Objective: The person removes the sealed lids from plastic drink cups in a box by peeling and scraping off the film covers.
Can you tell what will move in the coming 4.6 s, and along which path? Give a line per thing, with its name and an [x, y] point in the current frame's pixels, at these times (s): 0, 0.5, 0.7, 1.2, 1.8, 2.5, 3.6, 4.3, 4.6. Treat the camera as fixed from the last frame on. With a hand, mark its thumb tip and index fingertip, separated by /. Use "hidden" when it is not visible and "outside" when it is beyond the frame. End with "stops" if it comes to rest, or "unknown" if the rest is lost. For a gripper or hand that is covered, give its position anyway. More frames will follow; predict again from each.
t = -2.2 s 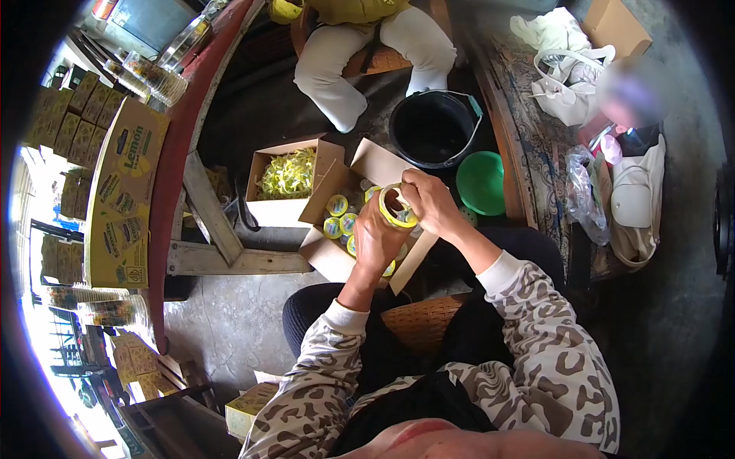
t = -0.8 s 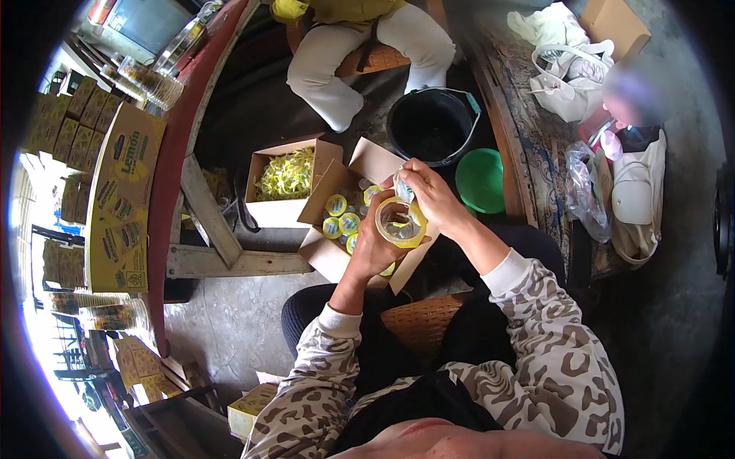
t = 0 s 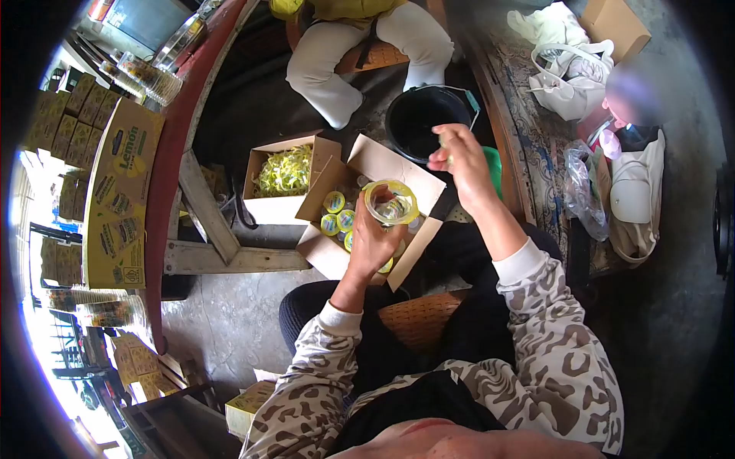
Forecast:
clear plastic cup with yellow rim: [390, 204] [399, 214] [399, 214] [390, 219] [381, 200] [318, 193] [254, 196] [290, 172] [302, 171]
left hand: [411, 219]/[388, 192] [418, 225]/[398, 200] [418, 225]/[397, 200] [404, 221]/[382, 198] [402, 214]/[379, 185] [338, 212]/[309, 178] [267, 196]/[246, 191] [305, 170]/[289, 166] [317, 168]/[303, 160]
right hand: [447, 132]/[434, 132] [395, 205]/[403, 187] [396, 205]/[399, 190] [454, 129]/[449, 138] [419, 161]/[407, 171] [360, 185]/[352, 180] [289, 158]/[293, 157] [469, 115]/[465, 114] [555, 162]/[553, 162]

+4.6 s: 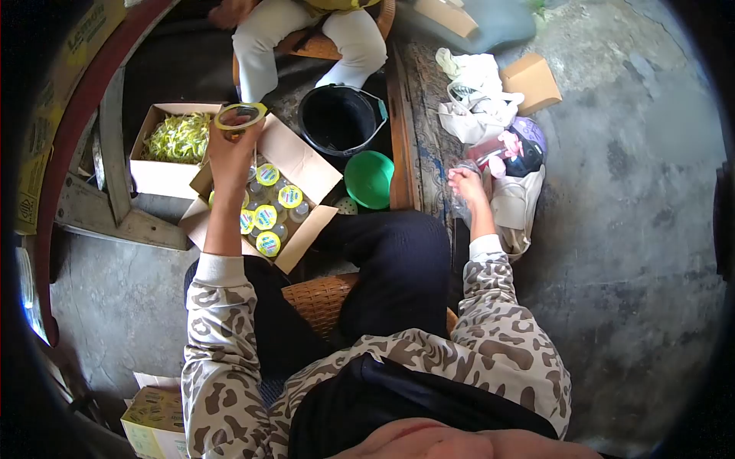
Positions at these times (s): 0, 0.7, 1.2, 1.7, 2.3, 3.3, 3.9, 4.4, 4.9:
clear plastic cup with yellow rim: [239, 120] [238, 124] [249, 119] [266, 137] [283, 150] [280, 154] [294, 161] [283, 155] [290, 160]
small metal cutter blade: hidden hidden hidden [331, 106] [312, 149] stops
left hand: [258, 120]/[241, 111] [256, 129]/[220, 109] [267, 126]/[229, 105] [285, 149]/[249, 115] [304, 159]/[268, 137] [299, 160]/[267, 143] [312, 173]/[284, 146] [303, 162]/[273, 143] [307, 166]/[278, 150]
right hand: [450, 172]/[447, 172] [443, 168]/[448, 172] [450, 156]/[452, 155] [346, 120]/[349, 113] [330, 163]/[326, 153] [325, 160]/[319, 149] [326, 158]/[322, 147] [328, 166]/[323, 156] [321, 159]/[318, 150]

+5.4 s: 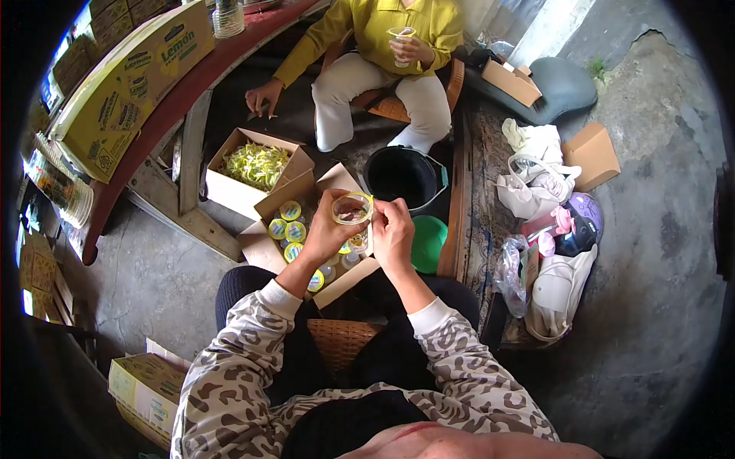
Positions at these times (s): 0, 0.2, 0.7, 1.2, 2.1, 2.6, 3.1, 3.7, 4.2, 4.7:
clear plastic cup with yellow rim: [351, 210] [351, 208] [357, 208] [344, 201] [343, 205] [347, 206] [345, 211] [339, 216] [346, 217] [367, 192]
small metal cutter blade: [373, 202] [369, 193] [369, 192] [366, 193] [359, 203] [369, 202] [372, 203] [380, 194] [376, 197] [391, 186]
left hand: [366, 223]/[347, 195] [361, 220]/[346, 188] [358, 217]/[356, 206] [351, 212]/[348, 207] [345, 212]/[346, 207] [353, 221]/[354, 212] [353, 228]/[351, 218] [346, 231]/[344, 220] [352, 230]/[348, 220] [366, 208]/[363, 194]
right hand: [377, 212]/[375, 203] [380, 213]/[378, 203] [378, 210]/[377, 202] [379, 213]/[377, 203] [365, 224]/[364, 205] [378, 215]/[377, 210] [380, 217]/[381, 211] [389, 212]/[392, 208] [386, 216]/[386, 211] [399, 205]/[403, 199]

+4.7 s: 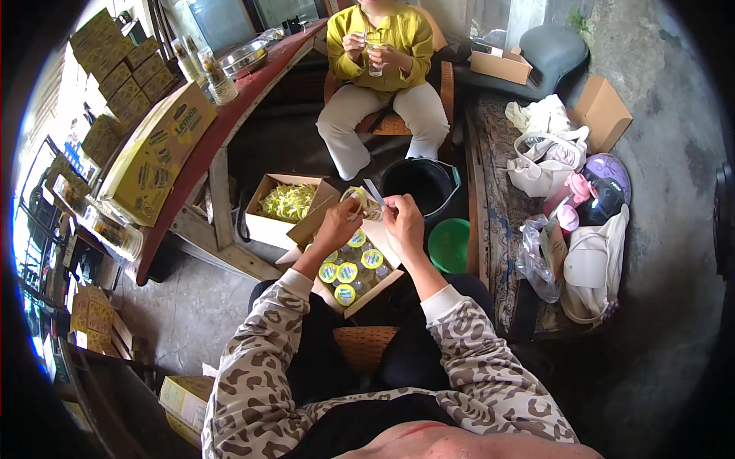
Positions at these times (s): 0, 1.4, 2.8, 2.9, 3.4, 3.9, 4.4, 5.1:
clear plastic cup with yellow rim: [361, 203] [357, 229] [345, 226] [346, 225] [342, 219] [345, 215] [345, 213] [351, 214]
small metal cutter blade: [374, 193] [362, 208] [349, 211] [349, 211] [354, 214] [367, 200] [374, 198] [369, 204]
left hand: [362, 217]/[357, 206] [360, 231]/[358, 225] [354, 229]/[355, 227] [355, 231]/[356, 228] [347, 221]/[347, 219] [352, 227]/[352, 218] [351, 228]/[351, 221] [355, 232]/[356, 223]
right hand: [386, 207]/[388, 201] [375, 218]/[377, 215] [362, 228]/[357, 217] [362, 226]/[358, 217] [365, 227]/[361, 218] [376, 214]/[376, 210] [376, 216]/[374, 211] [373, 219]/[376, 216]

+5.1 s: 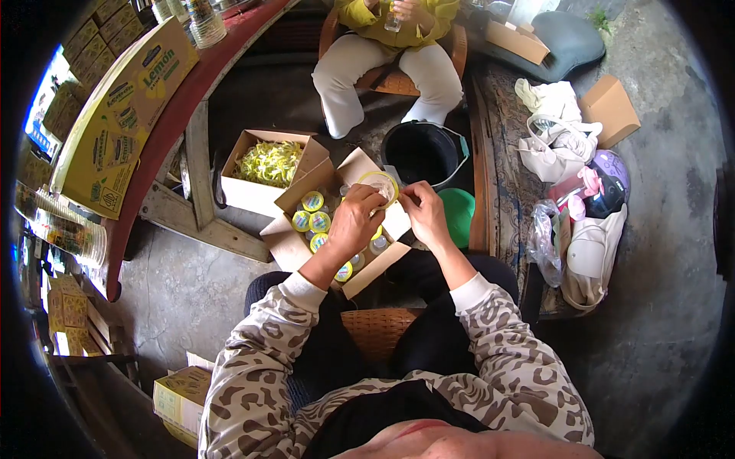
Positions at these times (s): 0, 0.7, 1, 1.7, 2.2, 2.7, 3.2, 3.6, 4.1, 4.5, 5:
small metal cutter blade: [394, 178] [398, 178] [397, 179] [401, 184] [398, 196] [400, 189] [403, 191] [400, 179] [395, 177] [398, 176] [394, 183]
left hand: [382, 213]/[383, 202] [382, 213]/[383, 202] [383, 208]/[378, 199] [385, 205]/[373, 167] [385, 205]/[369, 163] [385, 205]/[367, 163] [390, 204]/[371, 161] [386, 205]/[371, 163] [396, 207]/[391, 186] [387, 204]/[386, 193] [385, 202]/[383, 193]

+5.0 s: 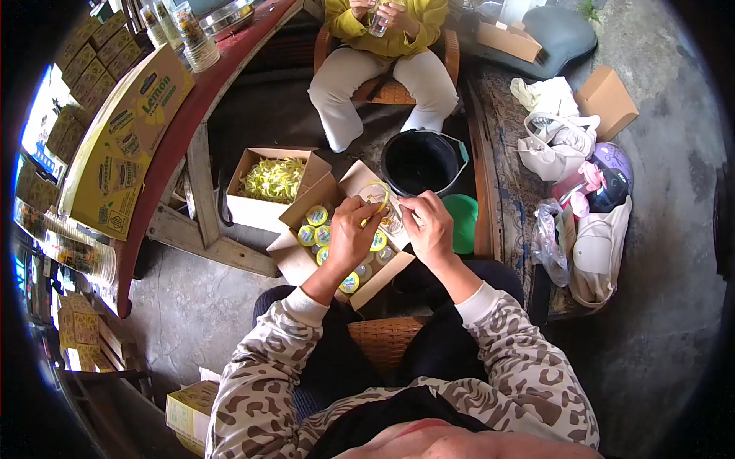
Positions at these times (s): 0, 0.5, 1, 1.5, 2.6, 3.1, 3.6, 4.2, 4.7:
clear plastic cup with yellow rim: [377, 205] [377, 209] [378, 213] [378, 213] [378, 213] [375, 209] [373, 209] [361, 220] [363, 223]
small metal cutter blade: [389, 194] [382, 195] [383, 196] [384, 196] [382, 195] [377, 191] [379, 193] [376, 197] [370, 207]
left hand: [382, 213]/[380, 205] [383, 213]/[379, 205] [384, 216]/[380, 208] [385, 217]/[379, 209] [382, 217]/[380, 209] [377, 212]/[377, 205] [375, 217]/[377, 209] [369, 223]/[366, 219] [370, 223]/[366, 219]
right hand: [406, 207]/[405, 201] [402, 215]/[399, 205] [401, 213]/[401, 205] [401, 212]/[402, 206] [400, 213]/[397, 204] [392, 212]/[391, 204] [390, 211]/[391, 210] [390, 212]/[391, 206] [386, 220]/[385, 217]

